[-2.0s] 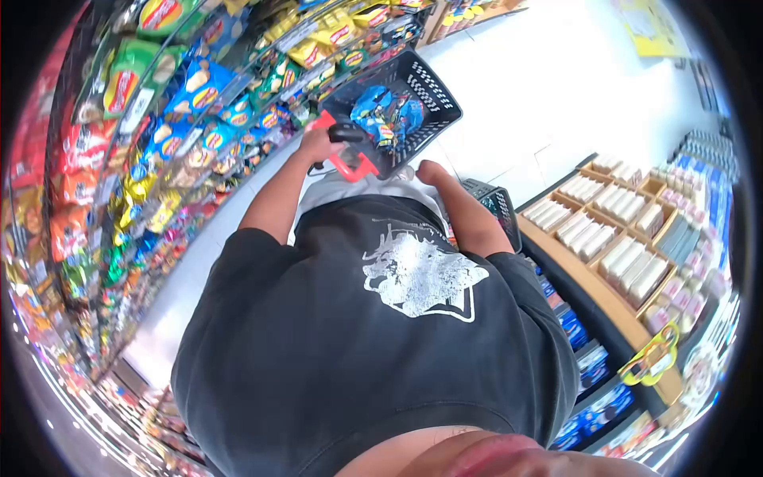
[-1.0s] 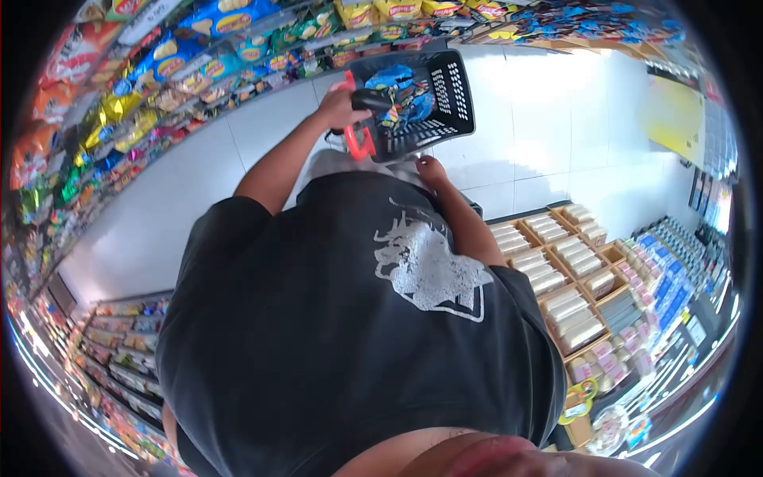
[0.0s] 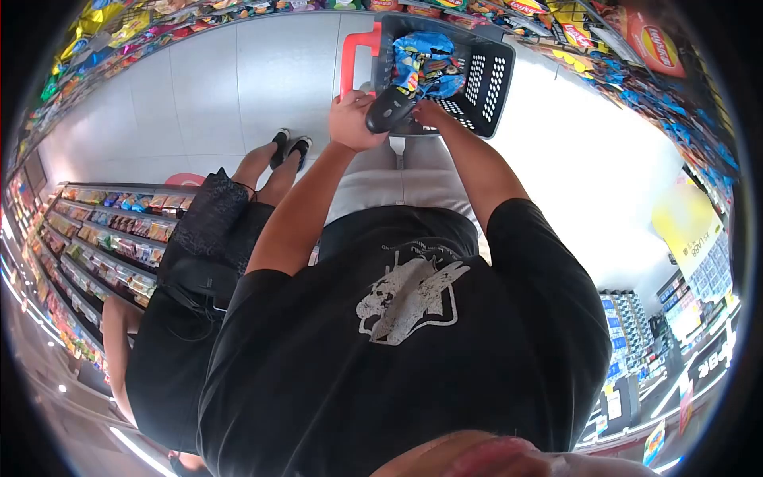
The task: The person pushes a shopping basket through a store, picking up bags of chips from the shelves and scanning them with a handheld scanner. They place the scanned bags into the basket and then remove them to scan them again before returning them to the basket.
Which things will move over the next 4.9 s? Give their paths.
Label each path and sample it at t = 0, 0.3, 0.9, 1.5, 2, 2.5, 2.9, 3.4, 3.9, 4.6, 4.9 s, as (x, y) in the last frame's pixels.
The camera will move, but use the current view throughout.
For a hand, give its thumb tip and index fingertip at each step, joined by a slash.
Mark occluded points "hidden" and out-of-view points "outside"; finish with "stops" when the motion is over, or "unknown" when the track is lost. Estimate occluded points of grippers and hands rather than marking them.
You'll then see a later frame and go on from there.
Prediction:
black shopping basket with red handle: (439, 75) (436, 71) (434, 64) (441, 70) (444, 89) (452, 96) (449, 99) (442, 103) (431, 98) (418, 95) (408, 90)
black handheld scanner: (390, 109) (390, 114) (389, 121) (390, 116) (396, 106) (395, 107) (393, 107) (387, 110) (377, 113) (366, 129) (368, 124)
blue chip bag: hidden hidden hidden (414, 75) (463, 113) (550, 106) (591, 38) outside outside outside outside
left hand: (383, 127)/(381, 106) (384, 131)/(381, 109) (382, 135)/(381, 110) (386, 129)/(384, 108) (393, 125)/(387, 109) (388, 130)/(385, 114) (382, 127)/(377, 106) (382, 131)/(371, 110) (370, 137)/(360, 114) (361, 150)/(346, 134) (360, 149)/(348, 133)
right hand: (411, 118)/(415, 116) (402, 101)/(403, 97) (385, 96)/(393, 83) (412, 99)/(415, 95) (481, 121)/(483, 121) (592, 155)/(587, 143) (647, 113)/(640, 90) unknown

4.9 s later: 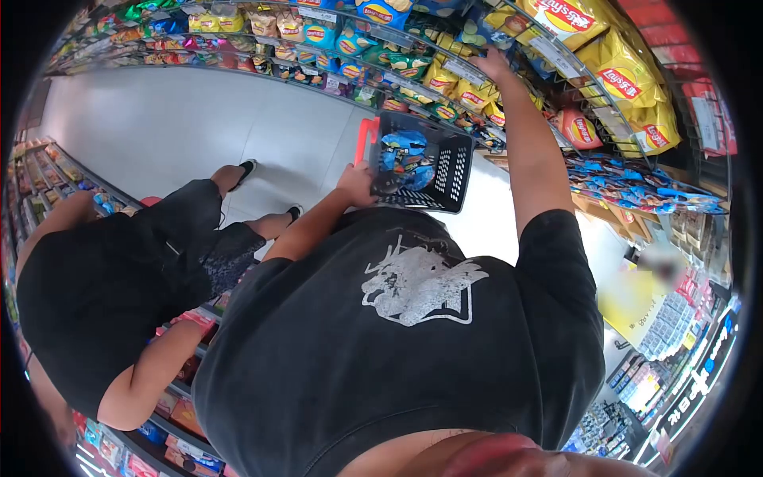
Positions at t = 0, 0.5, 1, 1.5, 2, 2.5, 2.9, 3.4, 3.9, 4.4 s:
black shopping basket with red handle: (420, 163) (413, 159) (411, 173) (400, 192) (372, 189) (363, 186) (357, 177) (343, 162) (329, 133) (286, 118)
black handheld scanner: (385, 182) (382, 183) (373, 195) (371, 237) (360, 237) (393, 248) (340, 204) (371, 205) (360, 166) (335, 140)
left hand: (374, 199)/(368, 186) (373, 196)/(365, 184) (367, 214)/(357, 204) (375, 252)/(363, 246) (376, 249)/(363, 248) (409, 229)/(413, 230) (352, 214)/(350, 223) (378, 222)/(381, 225) (372, 177)/(376, 178) (347, 148)/(343, 142)
right hand: (470, 57)/(486, 44) (480, 54)/(483, 49) (479, 50)/(483, 48) (476, 51)/(478, 46) (476, 50)/(479, 46) (473, 96)/(479, 86) (397, 247)/(394, 243) (395, 218)/(396, 215) (401, 166)/(391, 168) (358, 126)/(353, 128)

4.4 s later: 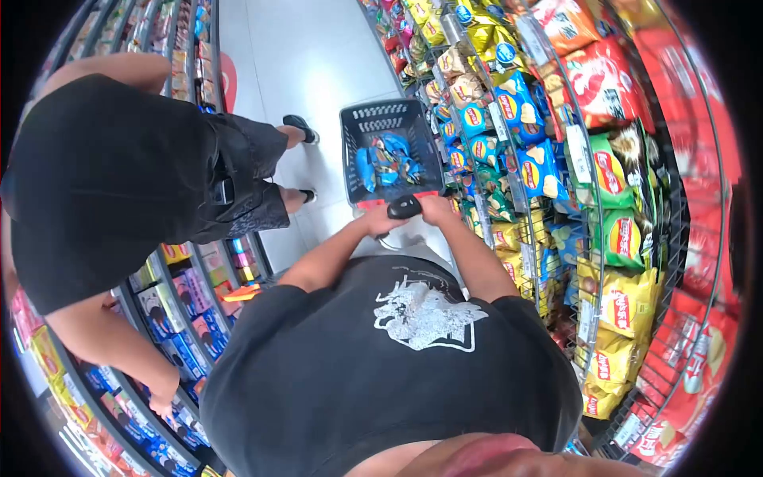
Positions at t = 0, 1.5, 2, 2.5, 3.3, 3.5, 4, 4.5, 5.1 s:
black shopping basket with red handle: (391, 151) (355, 39) (339, 16) outside outside outside outside outside outside
black handheld scanner: (404, 207) (369, 77) (353, 46) (348, 12) outside outside outside outside outside
left hand: (407, 224)/(407, 213) (366, 86)/(367, 76) (345, 54)/(348, 49) (342, 17)/(346, 9) outside outside outside outside outside
right hand: (427, 212)/(421, 209) (390, 81)/(392, 79) (368, 48)/(373, 48) (366, 11)/(367, 13) outside outside outside outside outside

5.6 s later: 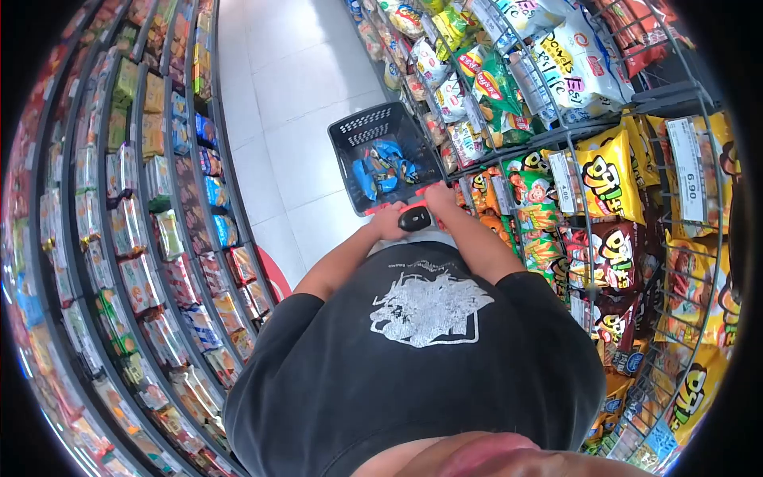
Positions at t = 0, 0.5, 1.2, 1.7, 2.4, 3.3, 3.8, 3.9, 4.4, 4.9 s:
black shopping basket with red handle: (385, 157) (373, 116) (344, 73) (341, 42) (324, 11) outside outside outside outside outside
black handheld scanner: (415, 218) (395, 170) (366, 116) (352, 80) (339, 39) outside outside outside outside outside
left hand: (409, 236)/(409, 217) (395, 185)/(392, 169) (362, 128)/(363, 115) (347, 88)/(351, 80) (333, 47)/(337, 40) outside outside outside outside outside
right hand: (430, 201)/(430, 200) (412, 156)/(412, 155) (389, 110)/(390, 111) (374, 74)/(376, 77) (352, 29)/(354, 31) outside outside outside outside outside

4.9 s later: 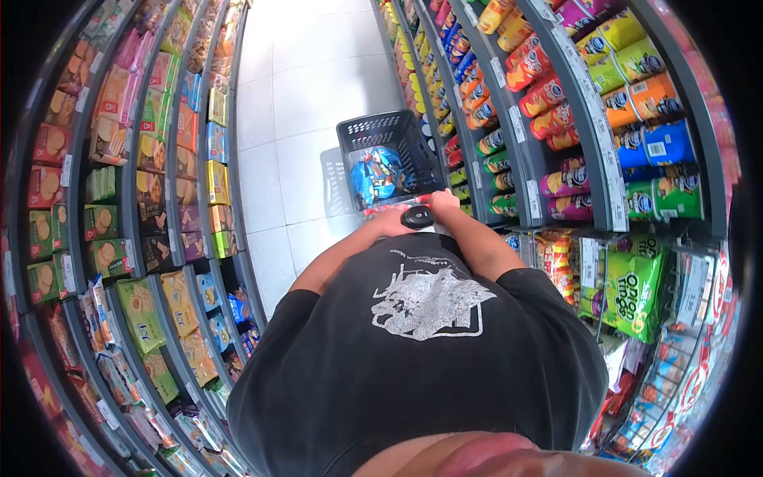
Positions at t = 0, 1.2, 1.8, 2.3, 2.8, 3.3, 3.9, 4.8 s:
black shopping basket with red handle: (390, 160) (384, 77) (366, 49) (349, 30) (346, 12) outside outside outside
black handheld scanner: (417, 217) (390, 124) (380, 86) (369, 59) (360, 35) (350, 11) outside outside
left hand: (415, 231)/(410, 213) (389, 136)/(390, 117) (380, 94)/(375, 81) (362, 65)/(361, 57) (355, 36)/(356, 35) (345, 14)/(347, 10) outside outside
right hand: (436, 210)/(435, 208) (411, 128)/(408, 128) (401, 94)/(398, 95) (388, 57)/(389, 58) (380, 37)/(380, 38) (367, 10)/(367, 13) outside outside

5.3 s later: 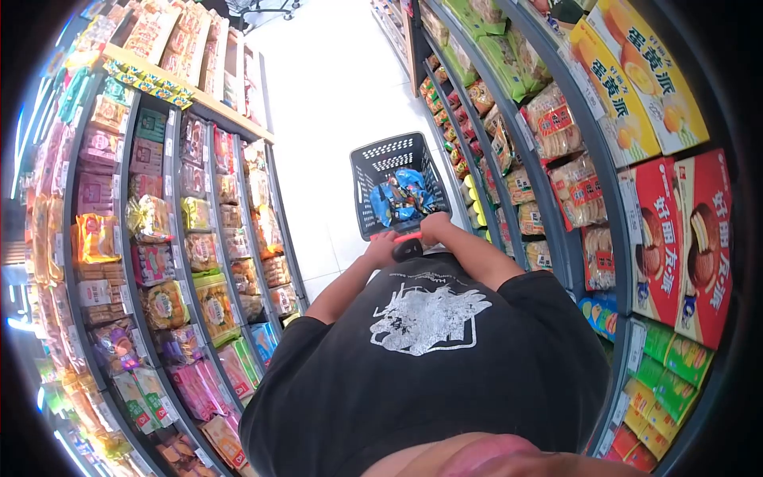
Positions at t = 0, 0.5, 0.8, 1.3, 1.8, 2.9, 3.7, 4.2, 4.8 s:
black shopping basket with red handle: (399, 184) (397, 160) (387, 148) (363, 123) (365, 98) (362, 68) (350, 93) (349, 86) (356, 89)
black handheld scanner: (407, 249) (403, 227) (400, 211) (382, 176) (365, 153) (324, 110) (290, 104) (301, 95) (321, 101)
left hand: (402, 260)/(405, 240) (397, 240)/(402, 220) (395, 224)/(400, 207) (376, 185)/(374, 169) (356, 160)/(363, 149) (318, 108)/(327, 110) (279, 102)/(291, 100) (291, 93)/(303, 96) (306, 76)/(316, 80)
right hand: (429, 237)/(430, 232) (426, 211)/(426, 208) (423, 195)/(423, 193) (403, 162)/(404, 162) (388, 139)/(391, 140) (348, 113)/(353, 117) (294, 123)/(303, 128) (302, 105)/(310, 108) (311, 111)/(319, 113)

